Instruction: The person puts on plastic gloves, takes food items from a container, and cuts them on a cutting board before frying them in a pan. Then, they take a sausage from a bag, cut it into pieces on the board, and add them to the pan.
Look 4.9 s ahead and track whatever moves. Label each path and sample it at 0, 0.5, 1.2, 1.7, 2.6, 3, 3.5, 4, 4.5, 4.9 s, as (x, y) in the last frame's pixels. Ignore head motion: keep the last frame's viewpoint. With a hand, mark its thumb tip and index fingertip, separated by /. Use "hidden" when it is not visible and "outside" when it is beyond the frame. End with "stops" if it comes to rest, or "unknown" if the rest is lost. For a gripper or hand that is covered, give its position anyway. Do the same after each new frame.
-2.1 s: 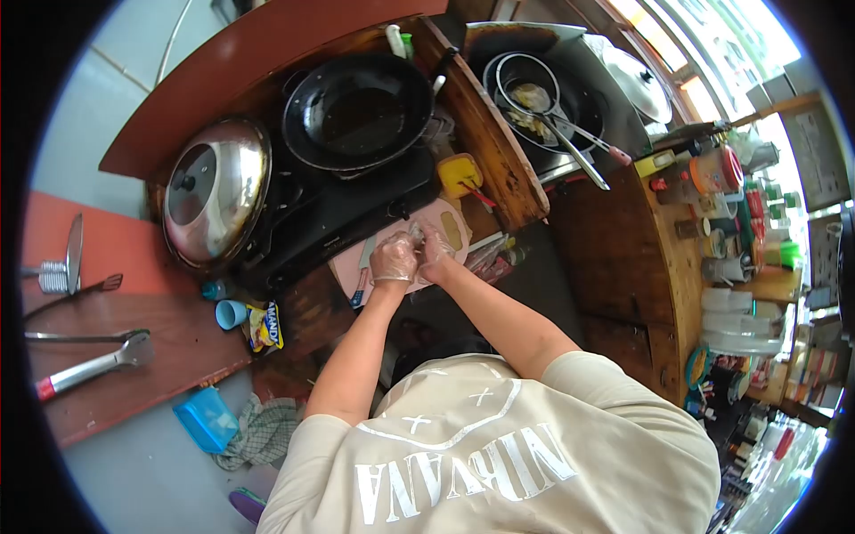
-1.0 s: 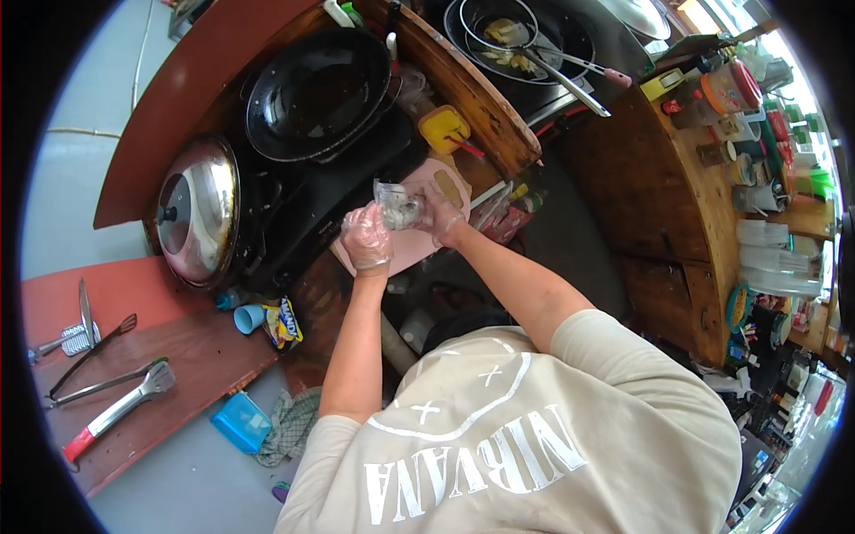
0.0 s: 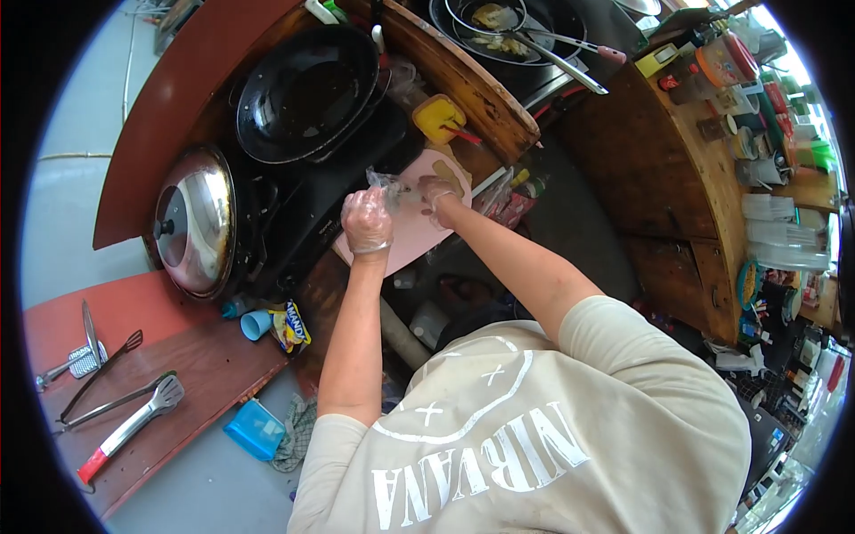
clear plastic bag: (385, 187) (383, 188) (391, 183) (368, 182) (499, 216) (514, 204) hidden hidden hidden hidden
white fish cake piece: hidden (419, 196) (420, 198) (420, 198) (420, 198) (420, 198) (420, 198) (421, 211) stops
blue-handled knife: (367, 247) (367, 247) (367, 247) (367, 247) (367, 247) (367, 247) (365, 241) (357, 245) (415, 235) (418, 225)
left hand: (381, 191)/(380, 193) (377, 189)/(376, 191) (384, 201)/(382, 207) (369, 205)/(366, 209) (486, 220)/(482, 215) (501, 209)/(494, 203) (369, 257)/(360, 243) (356, 270)/(348, 253) (417, 250)/(409, 246) (423, 248)/(408, 228)
right hand: (414, 194)/(415, 188) (417, 211)/(423, 179) (427, 210)/(423, 182) (452, 214)/(452, 200) (515, 222)/(519, 231) (529, 220)/(534, 226) (454, 205)/(462, 199) (421, 208)/(433, 209) (424, 218)/(429, 212) (423, 214)/(425, 210)

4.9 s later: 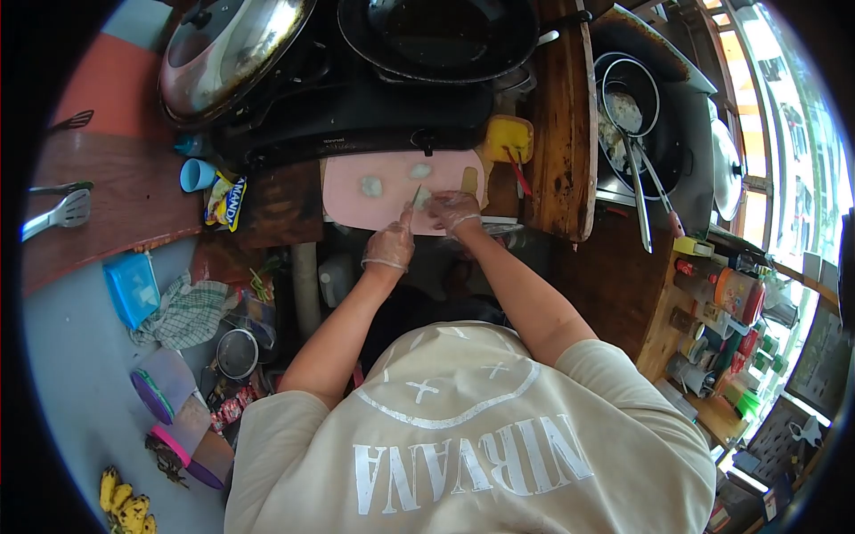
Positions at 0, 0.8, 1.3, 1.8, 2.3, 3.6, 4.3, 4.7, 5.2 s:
white fish cake piece: (422, 198) (423, 199) (424, 194) (431, 193) (434, 193) (440, 196) (436, 194) (412, 188) (412, 188)
white fish cake piece: (419, 171) (419, 171) (419, 171) (419, 171) (419, 171) (419, 171) (419, 171) (428, 172) (435, 186)
blue-handled knife: (412, 206) (413, 205) (416, 201) (417, 193) (427, 201) (434, 203) (421, 206) (432, 201) (425, 189)
left hand: (403, 232)/(405, 204) (403, 228)/(408, 205) (407, 221)/(412, 203) (409, 221)/(410, 198) (418, 226)/(422, 199) (427, 224)/(432, 199) (419, 231)/(419, 205) (432, 219)/(433, 197) (419, 216)/(418, 192)
right hand: (426, 203)/(429, 199) (428, 204)/(430, 200) (427, 200)/(437, 199) (432, 203)/(446, 189) (438, 204)/(442, 199) (439, 203)/(442, 199) (443, 205)/(439, 202) (426, 171)/(433, 165) (441, 189)/(444, 186)

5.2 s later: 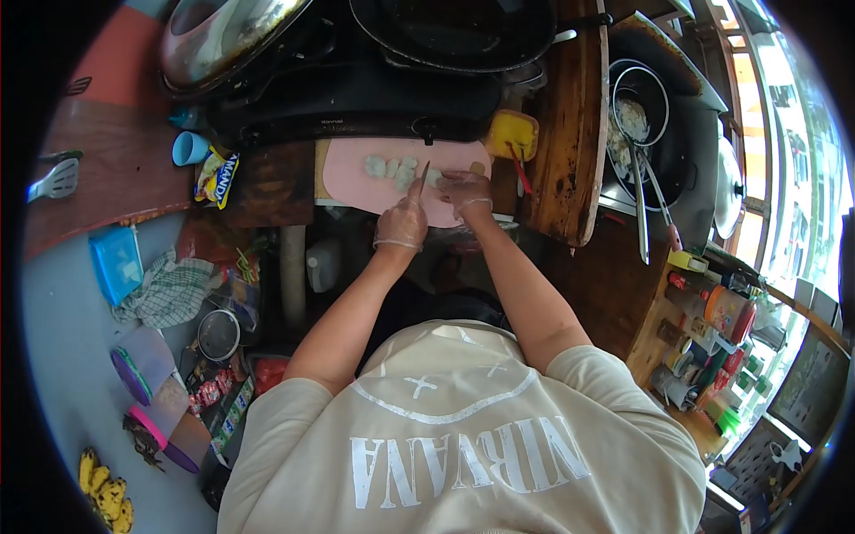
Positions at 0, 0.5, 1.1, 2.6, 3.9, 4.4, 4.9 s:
white fish cake piece: (375, 167) (375, 167) (375, 167) (375, 167) hidden (434, 180) (429, 181)

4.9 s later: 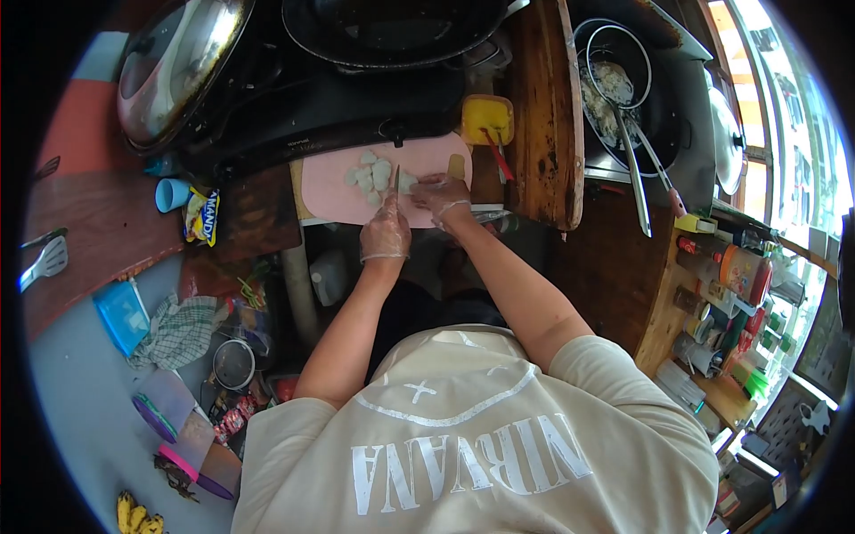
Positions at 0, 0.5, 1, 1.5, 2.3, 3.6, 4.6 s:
blue-handled knife: (397, 183) (396, 184) (402, 186) (406, 188) (411, 188) (327, 185) (327, 185)
left hand: (397, 211)/(393, 189) (397, 208)/(397, 189) (401, 211)/(400, 189) (405, 212)/(402, 195) (405, 214)/(406, 195) (365, 204)/(356, 181) (496, 187)/(488, 168)
right hand: (412, 188)/(419, 182) (412, 187)/(418, 178) (412, 188)/(417, 179) (413, 191)/(419, 180) (415, 187)/(420, 182) (418, 184)/(421, 183) (486, 159)/(467, 152)

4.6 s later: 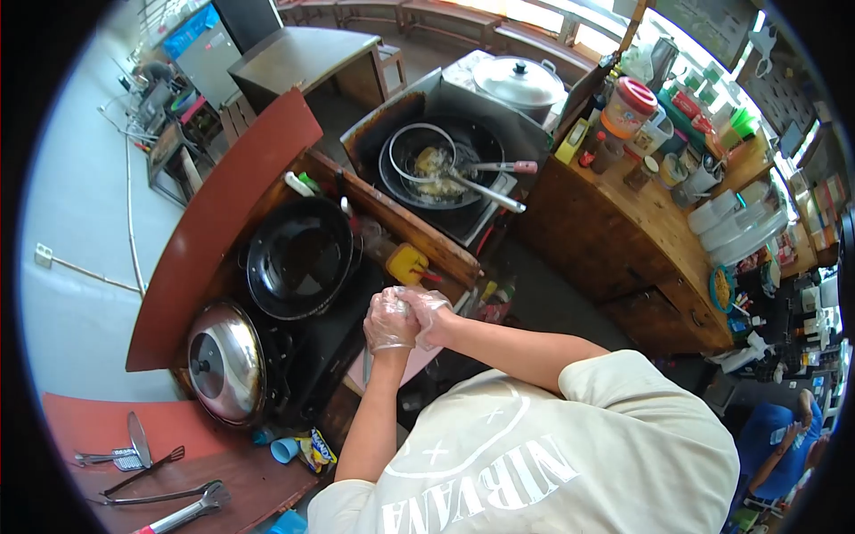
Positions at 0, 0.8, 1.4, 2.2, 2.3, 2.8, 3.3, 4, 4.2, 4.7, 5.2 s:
metal mesh strainer: (422, 152) (422, 152) (422, 152) (422, 152) (422, 152) (422, 152) (422, 152) (444, 143) (455, 133) (436, 139) (441, 142)
pink-handled metal spatula: (486, 167) (486, 167) (486, 167) (486, 167) (486, 167) (486, 167) (486, 167) (506, 158) (515, 152) (512, 157) (501, 169)
left hand: (409, 297)/(398, 294) (456, 160)/(440, 160) (457, 139)/(451, 149) (434, 174)/(426, 176) (432, 174)/(424, 176) (445, 147)/(435, 146) (518, 190)/(513, 214) (483, 194)/(476, 205) (480, 187)/(482, 196) (444, 208)/(459, 208) (435, 218)/(443, 227)
right hand: (398, 291)/(391, 297) (433, 163)/(430, 167) (434, 173)/(433, 172) (461, 149)/(456, 150) (458, 147)/(452, 148) (464, 141)/(456, 138) (508, 125)/(508, 128) (523, 160)/(537, 170) (529, 156)/(545, 165) (533, 160)/(548, 170) (518, 178)/(532, 185)

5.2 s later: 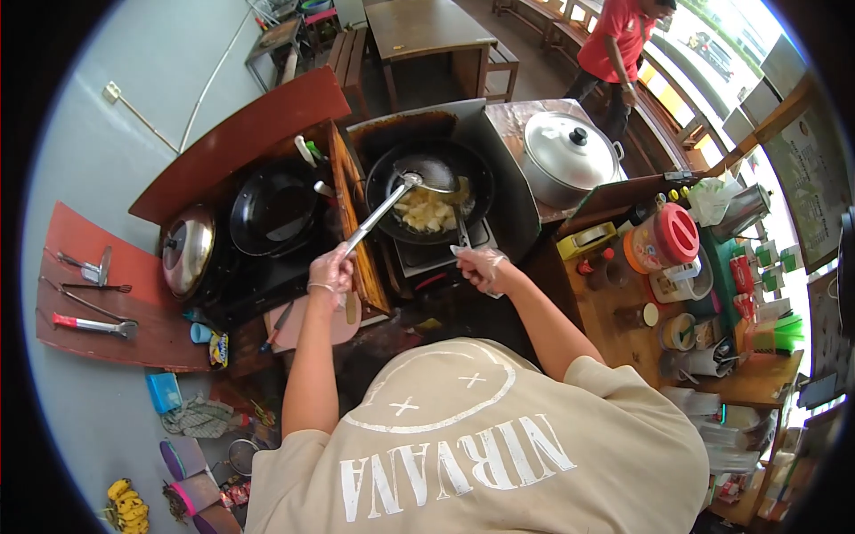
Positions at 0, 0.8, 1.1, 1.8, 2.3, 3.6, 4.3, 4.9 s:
metal mesh strainer: (425, 174) (411, 213) (411, 213) (411, 213) (411, 213) hidden hidden hidden
pink-handled metal spatula: (462, 230) (445, 221) hidden hidden hidden hidden hidden hidden
pink food packet: hidden (362, 493) (362, 493) (362, 493) (358, 493) (308, 489) (315, 461) (342, 428)
left hand: (347, 244)/(355, 255) (330, 406)/(333, 408) (347, 458)/(349, 458) (372, 445)/(374, 446) (352, 492)/(349, 491) (310, 501)/(309, 500) (299, 497)/(302, 494) (305, 486)/(310, 492)
right hand: (455, 248)/(466, 264) (466, 288)/(476, 303) (444, 294)/(442, 312) (438, 296)/(443, 314) (418, 340)/(429, 341) (315, 489)/(312, 483) (292, 450)/(302, 450) (341, 422)/(324, 416)

